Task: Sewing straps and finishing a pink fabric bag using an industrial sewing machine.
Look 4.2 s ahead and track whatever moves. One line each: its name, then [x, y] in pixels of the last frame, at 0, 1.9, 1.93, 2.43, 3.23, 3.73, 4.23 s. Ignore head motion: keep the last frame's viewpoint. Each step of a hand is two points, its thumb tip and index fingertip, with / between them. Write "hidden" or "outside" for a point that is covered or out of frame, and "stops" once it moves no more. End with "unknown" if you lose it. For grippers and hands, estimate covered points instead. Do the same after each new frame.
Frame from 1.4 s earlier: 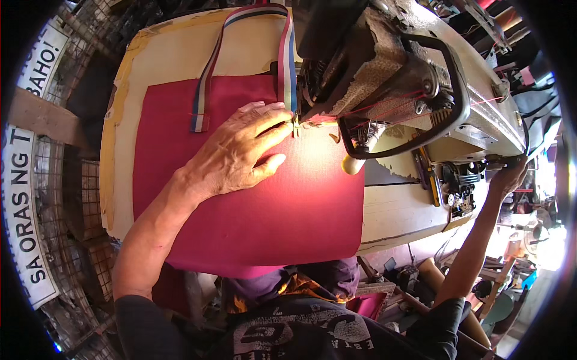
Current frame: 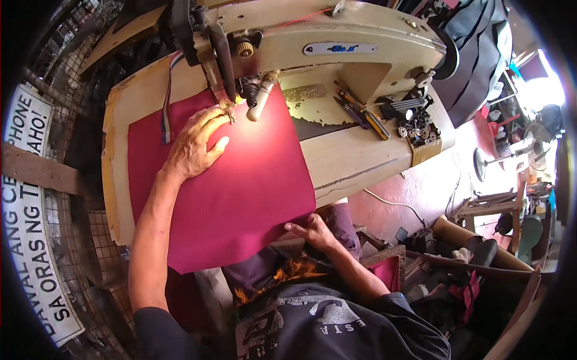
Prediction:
pink fabric bag with striped strap: [225, 180] [270, 168] [270, 167] [273, 158] [277, 149] [272, 151] [300, 160]
left hand: [225, 140]/[228, 118] [245, 161]/[234, 129] [247, 162]/[235, 130] [248, 157]/[234, 126] [242, 151]/[225, 117] [246, 153]/[228, 118] [220, 120]/[215, 98]
right hand: [289, 227]/[288, 222] [256, 151]/[243, 131] [256, 151]/[243, 130] [259, 148]/[246, 126] [431, 17]/[431, 25] [463, 79]/[464, 74] [418, 182]/[420, 164]

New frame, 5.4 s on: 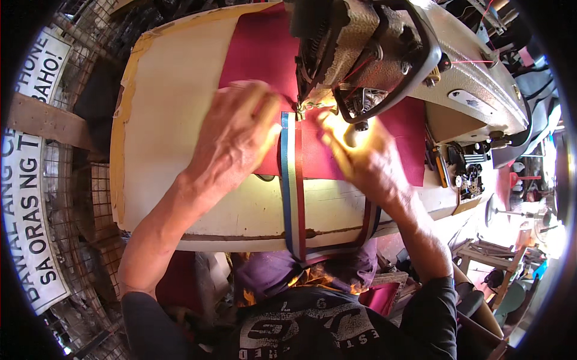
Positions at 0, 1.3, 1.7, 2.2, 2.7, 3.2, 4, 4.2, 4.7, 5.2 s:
pink fabric bag with striped strap: [302, 121] [278, 99] [281, 93] [282, 89] [288, 90] [283, 90] [276, 90] [279, 89] [232, 114] [224, 119]
left hand: [274, 124]/[276, 98] [297, 161]/[299, 128] [292, 156]/[295, 121] [296, 153]/[294, 111] [298, 152]/[300, 110] [294, 153]/[294, 111] [292, 54]/[291, 34] [283, 55]/[278, 30] [225, 154]/[198, 122] [291, 166]/[293, 128]
right hand: [333, 141]/[329, 123] [333, 148]/[331, 138] [444, 175]/[449, 148] [511, 71]/[507, 80] [525, 96]/[522, 83] [533, 111]/[532, 95] [391, 224]/[411, 192] [397, 218]/[398, 187] [341, 140]/[335, 123] [323, 150]/[327, 141]

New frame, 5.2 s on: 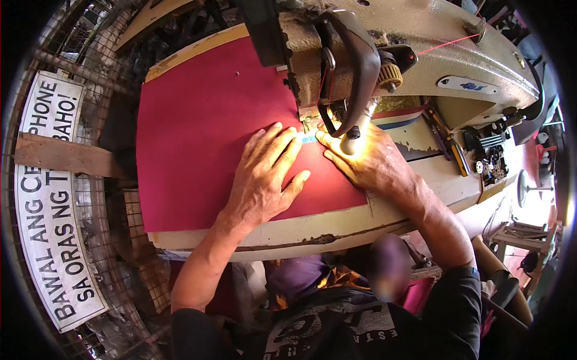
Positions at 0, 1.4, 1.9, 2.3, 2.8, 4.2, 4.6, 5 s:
pink fabric bag with striped strap: [234, 139] [232, 131] [232, 129] [232, 126] [232, 128] [230, 131] [194, 140] [208, 195]
left hand: [304, 174]/[300, 138] [297, 165]/[301, 127] [300, 162]/[299, 123] [300, 159]/[296, 120] [300, 162]/[301, 124] [303, 158]/[297, 114] [258, 118]/[241, 90] [241, 187]/[220, 161]
right hand: [333, 155]/[334, 146] [464, 157]/[474, 138] [467, 157]/[482, 137] [470, 158]/[481, 142] unknown

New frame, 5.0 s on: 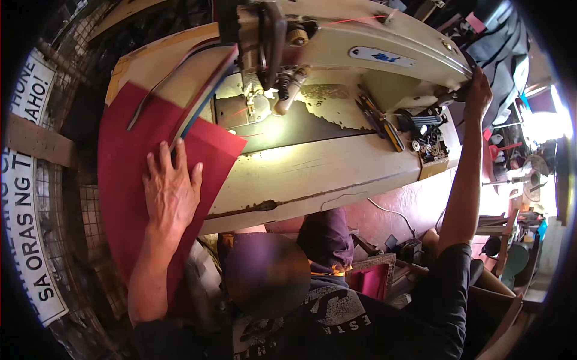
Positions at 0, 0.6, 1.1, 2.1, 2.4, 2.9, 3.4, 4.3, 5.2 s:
pink fabric bag with striped strap: [162, 175] [156, 181] [164, 189] [161, 186] [158, 187] [150, 190] [151, 192] [123, 200] [68, 229]
purple thread snips: [372, 121] [369, 109] [273, 169] [226, 176] [188, 170] [208, 160] [279, 152] [172, 174] [129, 181]
left hand: [193, 166]/[176, 142] [190, 144]/[187, 147] [201, 140]/[201, 143] [151, 141]/[154, 128] [151, 154]/[151, 150] [137, 152]/[132, 145] [212, 201]/[198, 182] [118, 206]/[124, 184] [35, 271]/[27, 233]
right hand: [479, 70]/[474, 68] [377, 123]/[374, 111] [296, 166]/[284, 155] [226, 183]/[231, 166] [190, 176]/[195, 160] [205, 161]/[211, 144] [270, 154]/[278, 134] [177, 180]/[177, 169] [129, 193]/[134, 173]

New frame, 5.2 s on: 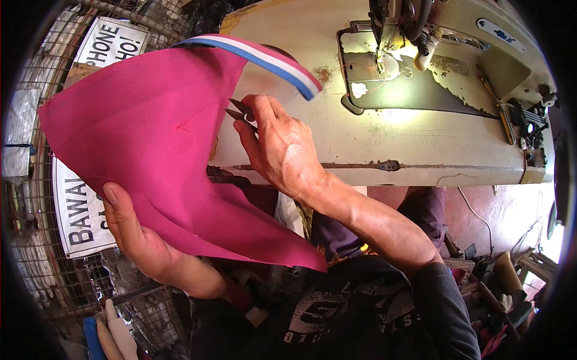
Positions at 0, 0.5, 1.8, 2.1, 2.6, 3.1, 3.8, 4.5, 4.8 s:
pink fabric bag with striped strap: [162, 153] [152, 155] [143, 157] [145, 154] [153, 146] [210, 196] [152, 203] [59, 219] [146, 114]
purple thread snips: [246, 114] [247, 110] [253, 104] [257, 101] [374, 142] [415, 135] [458, 130] stops
left hand: [104, 188]/[107, 154] [97, 210]/[95, 171] [106, 223]/[101, 181] [108, 226]/[111, 183] [103, 189]/[109, 158] [232, 278]/[233, 210] [188, 202]/[108, 186] [140, 194]/[86, 233] [130, 163]/[111, 154]
right hand: [242, 128]/[252, 109] [245, 122]/[257, 102] [246, 115]/[261, 92] [244, 111]/[262, 89] [364, 143]/[367, 127] [338, 171]/[469, 5] [189, 198]/[171, 182] [51, 216]/[40, 193] [78, 53]/[71, 45]

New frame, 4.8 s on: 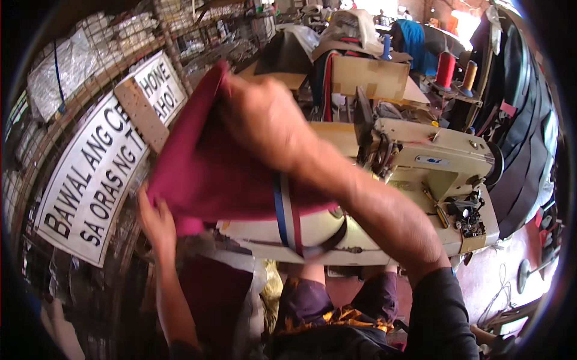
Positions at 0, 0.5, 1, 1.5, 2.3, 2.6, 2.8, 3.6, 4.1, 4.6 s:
pink fabric bag with striped strap: [225, 171] [271, 217] [270, 235] [275, 211] [282, 209] [283, 213] [281, 214] [281, 214] [286, 215] [284, 221]
left hand: [158, 197]/[145, 180] [209, 235]/[203, 215] [170, 209]/[169, 200] [191, 157]/[192, 154] [237, 134]/[233, 132] [240, 149]/[237, 148] [238, 149]/[236, 148] [236, 150]/[236, 147] [244, 151]/[240, 150] [253, 157]/[240, 148]
right hand: [228, 105]/[226, 94] [332, 268]/[314, 254] [328, 298]/[319, 274] [338, 243]/[340, 231] [333, 244]/[334, 237] [338, 242]/[341, 235] [336, 250]/[339, 248] [335, 249]/[336, 246] [337, 248]/[349, 217] [335, 255]/[337, 230]

